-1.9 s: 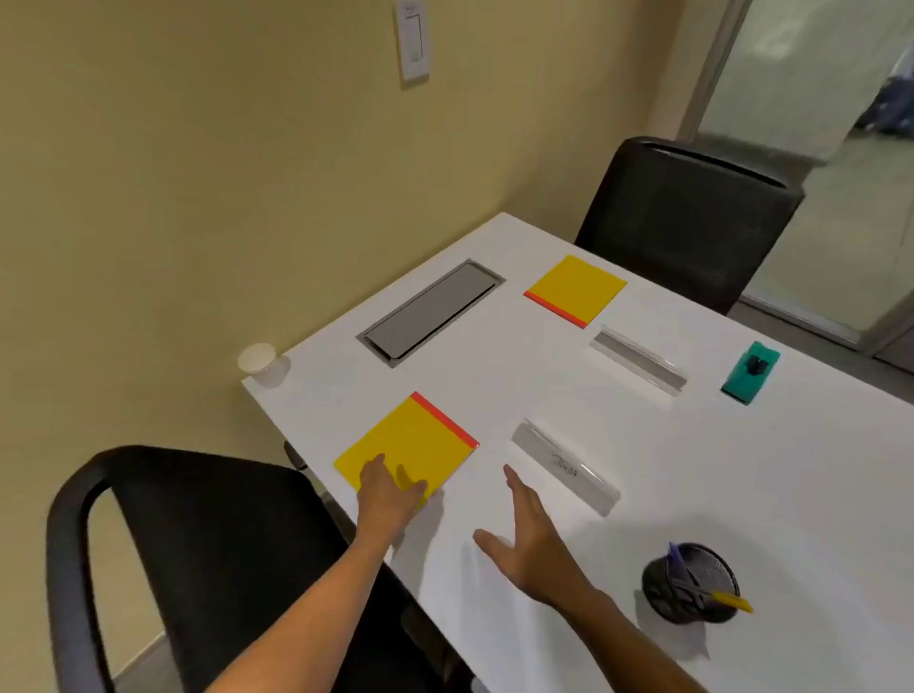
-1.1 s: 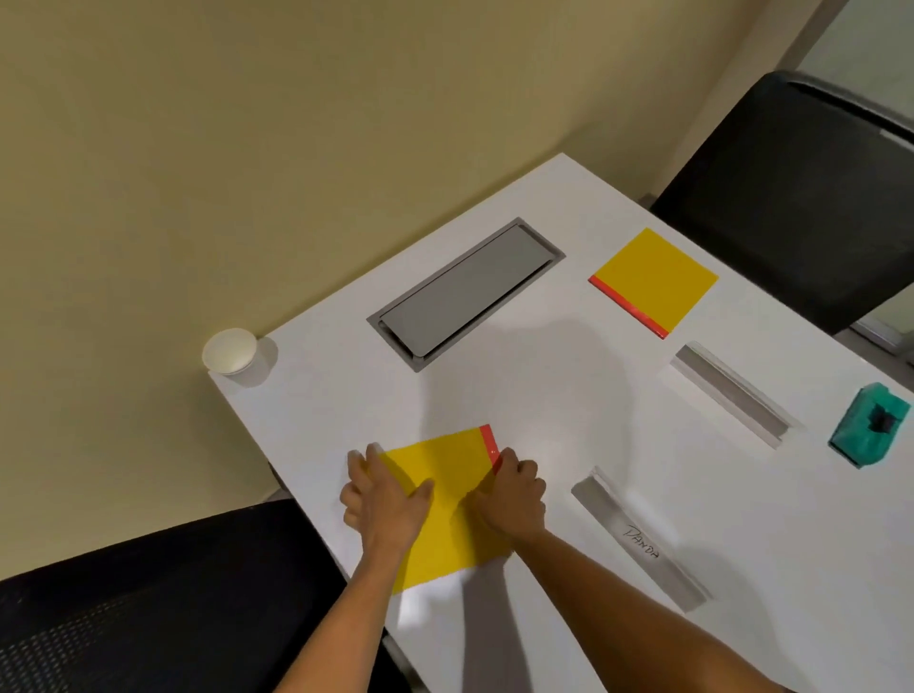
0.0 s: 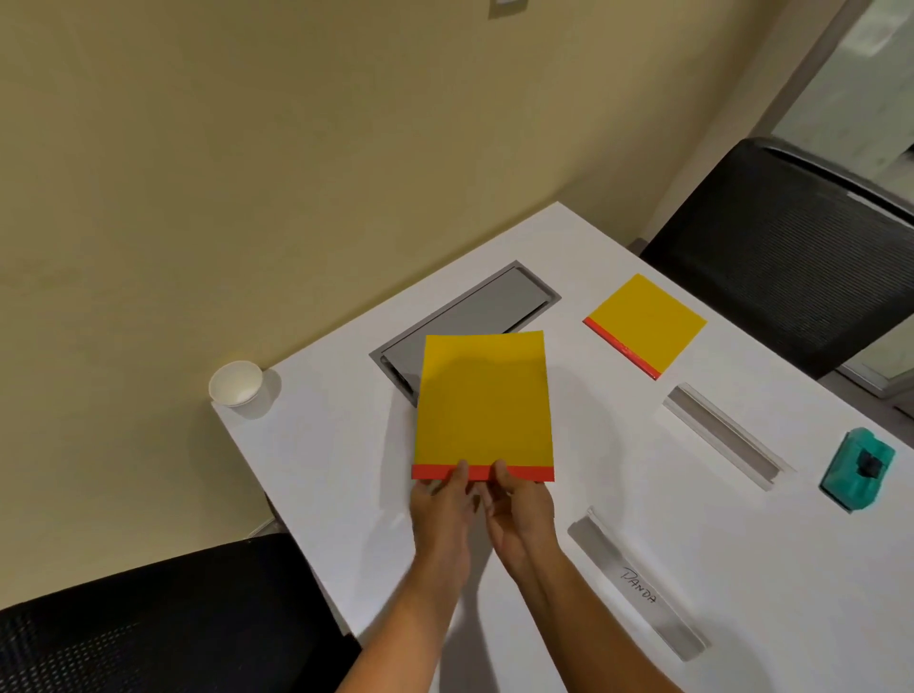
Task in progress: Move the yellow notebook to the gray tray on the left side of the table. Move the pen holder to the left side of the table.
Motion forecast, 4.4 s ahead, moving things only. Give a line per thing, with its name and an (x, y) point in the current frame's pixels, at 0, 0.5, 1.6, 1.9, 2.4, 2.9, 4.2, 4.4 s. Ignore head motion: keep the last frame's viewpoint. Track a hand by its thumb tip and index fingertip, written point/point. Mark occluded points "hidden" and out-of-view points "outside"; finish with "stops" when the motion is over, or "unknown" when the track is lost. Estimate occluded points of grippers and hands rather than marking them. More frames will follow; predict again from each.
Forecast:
yellow notebook with red binding: (484, 406) (436, 372) (429, 315) stops
left hand: (466, 464)/(447, 455) (406, 409)/(399, 390) (439, 358)/(413, 326) (443, 350)/(414, 319) (444, 348)/(419, 317) (470, 408)/(440, 375) outside outside
right hand: (492, 468)/(500, 448) (476, 532)/(508, 469) (455, 504)/(501, 460) (454, 504)/(501, 460) (457, 502)/(503, 459) (471, 499)/(509, 451) outside outside

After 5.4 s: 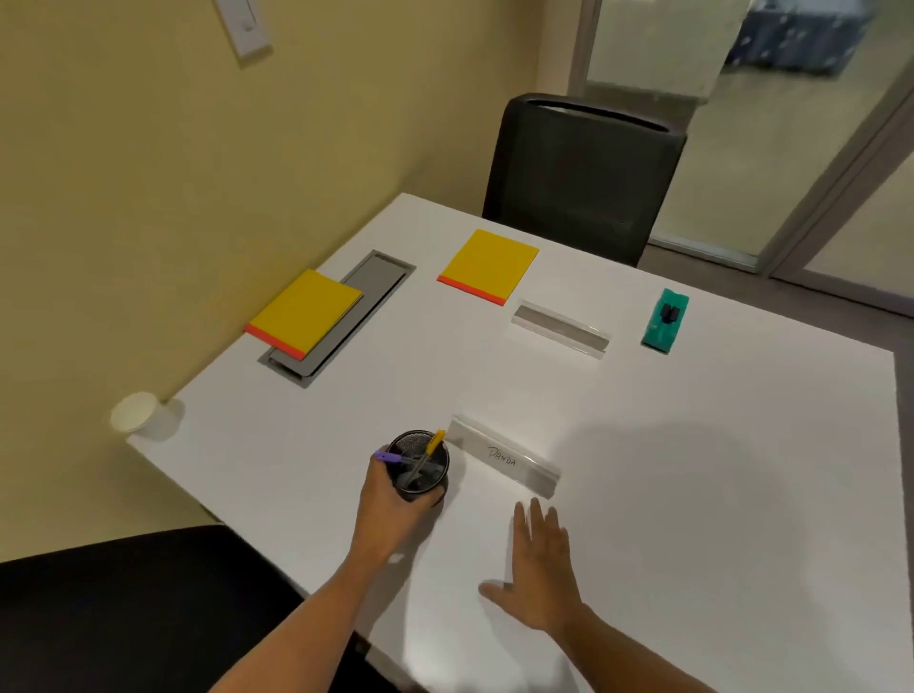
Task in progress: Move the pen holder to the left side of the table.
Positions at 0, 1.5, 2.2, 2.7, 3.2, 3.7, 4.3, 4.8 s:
black mesh pen holder: (417, 466) hidden (230, 337) stops

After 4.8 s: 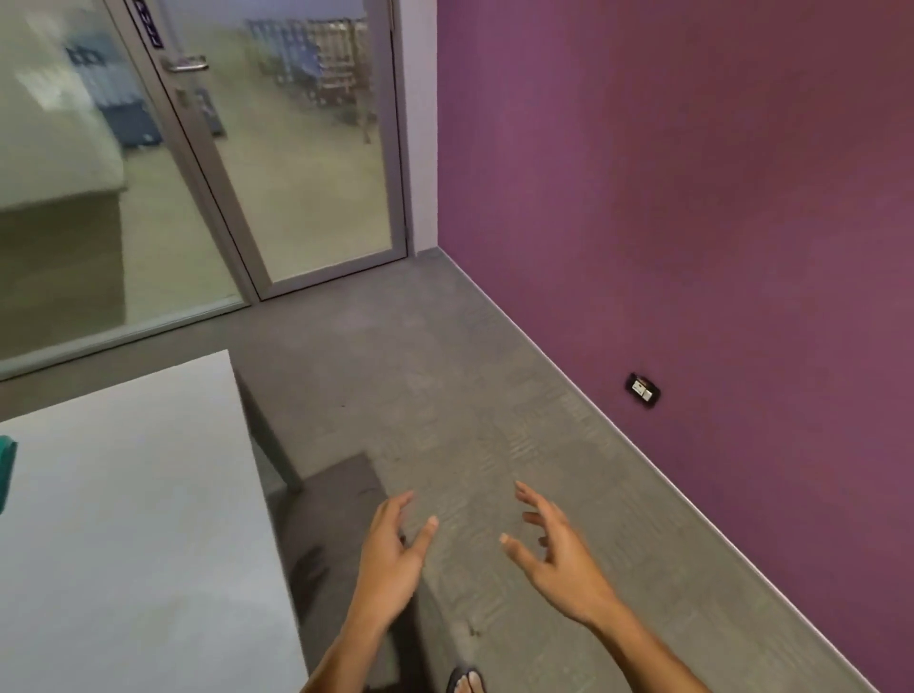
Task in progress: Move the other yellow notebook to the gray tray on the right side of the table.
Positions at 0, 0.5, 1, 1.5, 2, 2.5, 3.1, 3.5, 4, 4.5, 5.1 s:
left hand: (434, 518)/(421, 491) (409, 360)/(393, 348) (328, 250)/(312, 248) (217, 227)/(205, 224) (126, 209)/(104, 209) (30, 190)/(7, 194) outside outside outside outside outside
right hand: (500, 530)/(513, 479) (457, 347)/(463, 320) (394, 230)/(389, 214) (255, 205)/(247, 188) (154, 191)/(141, 182) (45, 169)/(16, 162) outside outside outside outside outside

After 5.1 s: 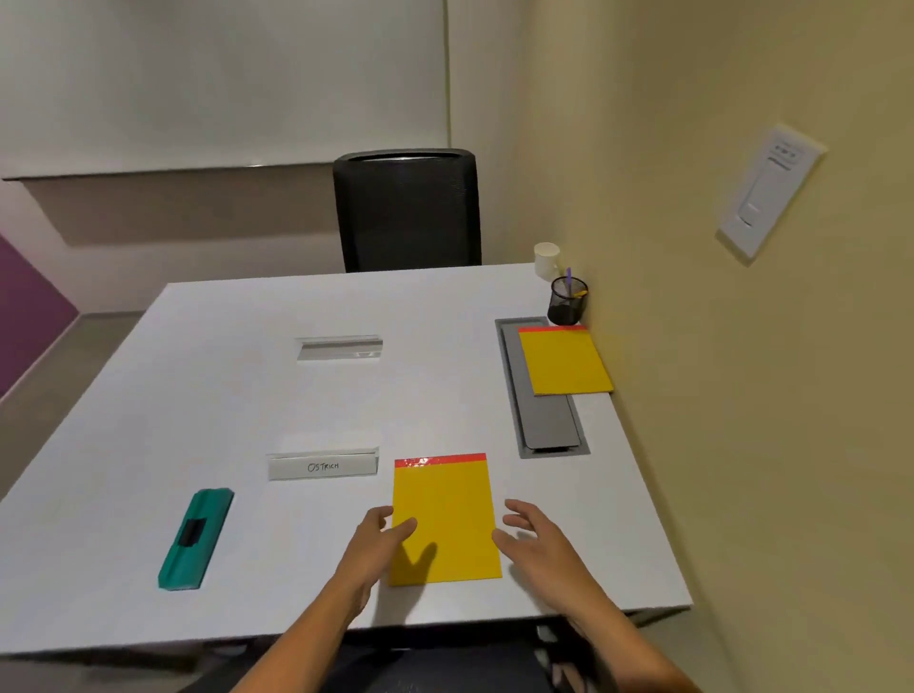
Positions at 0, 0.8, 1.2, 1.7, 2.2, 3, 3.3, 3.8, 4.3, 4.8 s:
yellow notebook with red binding: (443, 517) (451, 523) (480, 504) (532, 424) (554, 378) (558, 367) (558, 370) (563, 373) (567, 372) (566, 365)
left hand: (414, 520)/(392, 507) (438, 524)/(402, 535) (444, 515)/(443, 514) (476, 458)/(450, 468) (497, 495)/(454, 471) (497, 492)/(456, 474) (500, 489)/(458, 473) (499, 478)/(460, 473) (498, 486)/(460, 474) (487, 497)/(449, 456)
right hand: (491, 529)/(499, 502) (472, 508)/(498, 501) (516, 496)/(511, 480) (573, 435)/(569, 422) (590, 383)/(596, 372) (524, 385)/(551, 361) (511, 395)/(534, 368) (526, 393)/(543, 366) (527, 392)/(545, 365) (447, 431)/(448, 389)

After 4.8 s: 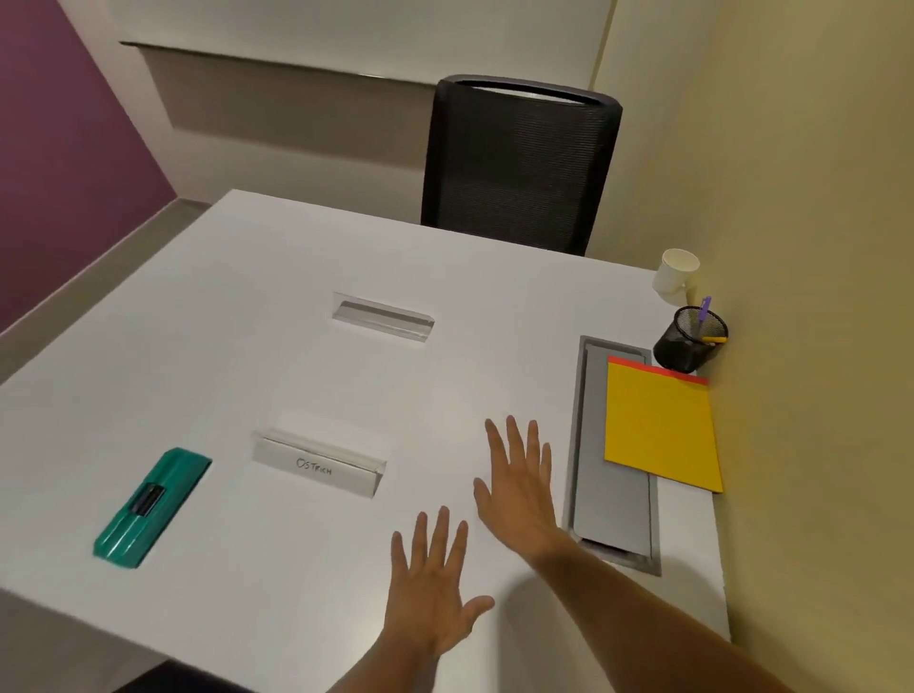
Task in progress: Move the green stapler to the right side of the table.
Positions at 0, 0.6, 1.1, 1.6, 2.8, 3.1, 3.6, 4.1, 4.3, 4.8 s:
green stapler: (151, 506) (151, 506) (142, 509) (202, 467) (699, 542) (697, 539) (701, 555) stops
left hand: (497, 595)/(464, 518) (415, 590)/(379, 550) (408, 588)/(368, 527) (412, 594)/(365, 532) (405, 601)/(358, 549) (406, 601)/(361, 551) (418, 601)/(384, 558) (389, 668)/(353, 537) outside/(281, 586) unknown
right hand: (473, 477)/(490, 422) (244, 535)/(218, 487) (183, 525)/(108, 498) (213, 491)/(203, 444) (676, 553)/(711, 549) (672, 559)/(714, 553) (592, 591)/(623, 561) (482, 677)/(547, 590) outside/(511, 662) outside

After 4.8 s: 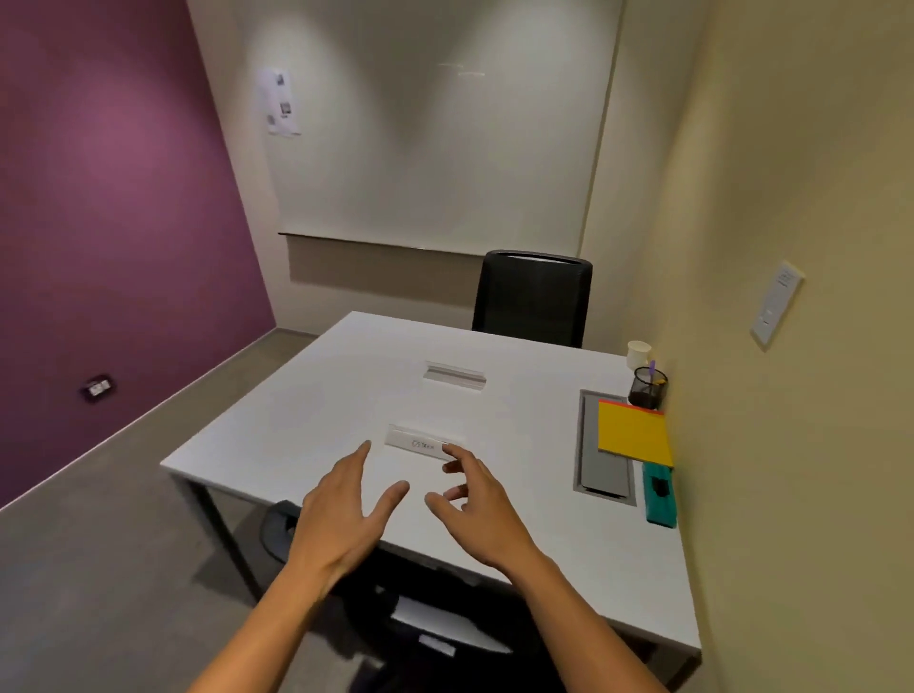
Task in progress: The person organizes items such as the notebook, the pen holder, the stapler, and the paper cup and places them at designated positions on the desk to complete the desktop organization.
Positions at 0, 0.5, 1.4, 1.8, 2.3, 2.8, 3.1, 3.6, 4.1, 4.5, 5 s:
left hand: (399, 479)/(365, 438) (85, 556)/(48, 523) outside outside outside (80, 283)/(82, 284) (141, 258)/(144, 259) (221, 236)/(229, 235) (291, 229)/(303, 228) (354, 226)/(369, 224) (413, 225)/(431, 228)
right hand: (424, 491)/(440, 444) (153, 530)/(177, 467) outside outside outside/(8, 309) (120, 295)/(143, 285) (171, 271)/(191, 263) (239, 243)/(259, 238) (301, 239)/(318, 234) (360, 235)/(376, 231) (414, 229)/(425, 228)

